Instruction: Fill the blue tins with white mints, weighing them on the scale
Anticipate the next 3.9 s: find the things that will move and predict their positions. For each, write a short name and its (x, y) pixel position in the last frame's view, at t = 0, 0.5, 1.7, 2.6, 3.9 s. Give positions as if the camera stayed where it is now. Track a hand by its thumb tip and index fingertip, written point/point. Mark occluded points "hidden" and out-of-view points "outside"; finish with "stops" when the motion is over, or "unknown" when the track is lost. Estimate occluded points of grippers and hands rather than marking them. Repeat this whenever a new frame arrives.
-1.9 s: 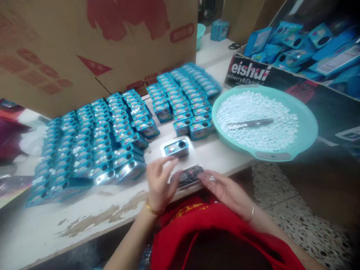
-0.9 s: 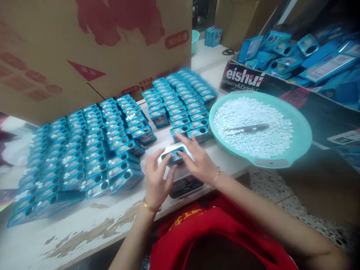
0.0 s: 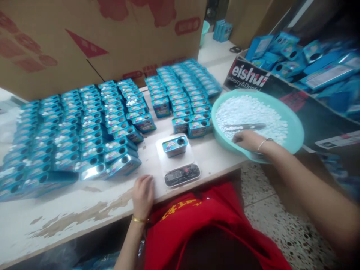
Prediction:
blue tin: (175, 146) (175, 146) (175, 146) (161, 115) (179, 151)
left hand: (150, 184)/(150, 179) (151, 184)/(151, 178) (151, 183)/(151, 179) (164, 122)/(161, 110) (184, 154)/(183, 144)
right hand: (236, 145)/(234, 146) (209, 128)/(210, 128) (252, 130)/(254, 126) (248, 128)/(240, 130) (190, 138)/(182, 136)

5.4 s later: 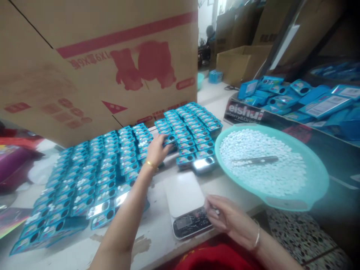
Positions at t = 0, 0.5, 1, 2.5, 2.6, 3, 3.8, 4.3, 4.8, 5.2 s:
blue tin: (169, 142) (171, 149) stops
blue tin: hidden (159, 157) (158, 161) (184, 191) stops
left hand: (170, 144)/(168, 137) (164, 156)/(162, 151) (162, 166)/(161, 165) (171, 198)/(169, 191) (170, 197)/(169, 191) (163, 201)/(162, 196) (193, 201)/(190, 187) (160, 221)/(159, 213) (161, 227)/(161, 221) (160, 227)/(161, 222)

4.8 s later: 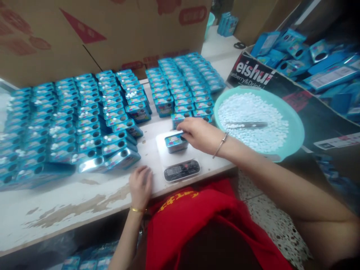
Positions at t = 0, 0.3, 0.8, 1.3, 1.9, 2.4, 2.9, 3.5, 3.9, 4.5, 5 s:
blue tin: (176, 142) (176, 142) (176, 142) (152, 107) (165, 111) stops
blue tin: (138, 112) (138, 112) (138, 112) (139, 109) (141, 107) (158, 111) (178, 136) (174, 139) stops
handful of white mints: hidden hidden hidden hidden hidden (236, 133) (256, 127) (220, 123) (182, 130) (179, 122) (202, 141)
left hand: (150, 174)/(150, 169) (150, 174)/(150, 170) (159, 167)/(153, 156) (152, 114)/(151, 103) (141, 109)/(140, 108) (158, 118)/(151, 120) (182, 140)/(180, 129) (151, 173)/(150, 169) stops
right hand: (184, 133)/(178, 134) (218, 119)/(219, 117) (235, 123)/(238, 123) (235, 125)/(233, 126) (231, 135)/(232, 135) (235, 137)/(235, 137) (259, 121)/(254, 121) (216, 121)/(220, 125) (176, 134)/(179, 136) (177, 124)/(179, 126) (200, 142)/(199, 136)

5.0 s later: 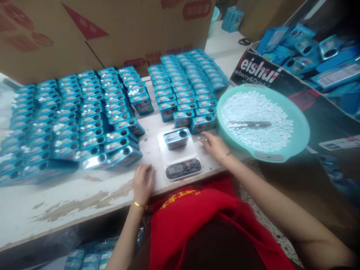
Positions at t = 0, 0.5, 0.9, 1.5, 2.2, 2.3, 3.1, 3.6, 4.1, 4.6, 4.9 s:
blue tin: (177, 139) (177, 139) (177, 139) (177, 139) (179, 137) (179, 137) (179, 137) (149, 112) (165, 115) stops
blue tin: (142, 105) (142, 105) (142, 105) (142, 105) (142, 105) (142, 105) (142, 105) (143, 103) (143, 101) (135, 100) (177, 135)
handful of white mints: (204, 140) (196, 136) (187, 131) (215, 163) (219, 168) (219, 167) (218, 169) stops
left hand: (153, 171)/(153, 167) (181, 157)/(181, 156) (181, 159)/(182, 156) (150, 137)/(150, 134) (179, 145)/(174, 128) (173, 142)/(165, 122) (166, 135)/(164, 128) (152, 119)/(148, 109) (148, 101)/(146, 96) (140, 96)/(135, 99) (180, 136)/(175, 137)
right hand: (202, 141)/(201, 135) (201, 140)/(199, 141) (186, 132)/(183, 131) (213, 155)/(210, 155) (215, 158)/(213, 163) (215, 157)/(212, 163) (214, 159)/(210, 162) (212, 157)/(207, 163) stops

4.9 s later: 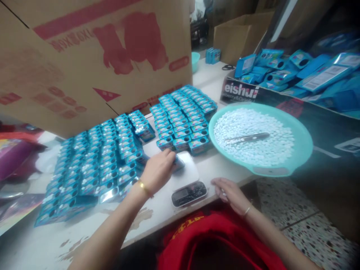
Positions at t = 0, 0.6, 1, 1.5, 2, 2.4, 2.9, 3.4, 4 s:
blue tin: (175, 162) (176, 167) (176, 167) (176, 167) (176, 167) (176, 167) (176, 167) (177, 163) (168, 149)
handful of white mints: (223, 194) (224, 190) (216, 187) (183, 161) hidden hidden hidden hidden hidden
left hand: (177, 164)/(173, 165) (151, 175)/(148, 173) (159, 180)/(157, 176) (162, 178)/(160, 171) (159, 183)/(158, 179) (159, 186)/(159, 183) (168, 180)/(163, 169) (175, 170)/(175, 159) (168, 154)/(166, 146)
right hand: (215, 180)/(212, 185) (222, 183)/(221, 181) (214, 181)/(214, 180) (182, 161)/(177, 161) (186, 152)/(182, 152) (212, 173)/(211, 171) (195, 170)/(197, 175) (181, 158)/(181, 161) (207, 171)/(209, 177)

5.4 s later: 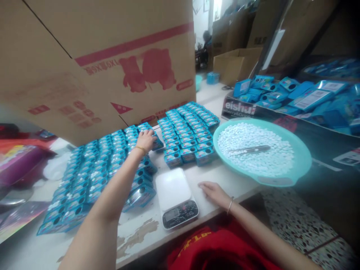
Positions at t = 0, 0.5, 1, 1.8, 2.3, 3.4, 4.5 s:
blue tin: (155, 143) (171, 178) (168, 184) (168, 184) (168, 183) (212, 160) (207, 162)
blue tin: hidden (154, 139) (154, 139) (154, 139) (154, 139) (154, 139) (173, 179)
left hand: (155, 142)/(155, 142) (170, 181)/(170, 176) (151, 197)/(149, 194) (150, 210)/(150, 202) (171, 197)/(165, 182) (211, 166)/(210, 157) (174, 185)/(173, 177)
right hand: (200, 186)/(198, 187) (199, 187)/(202, 191) (206, 191)/(208, 189) (164, 175)/(171, 177) (178, 175)/(183, 177) (209, 187)/(210, 191) (208, 187)/(212, 192)

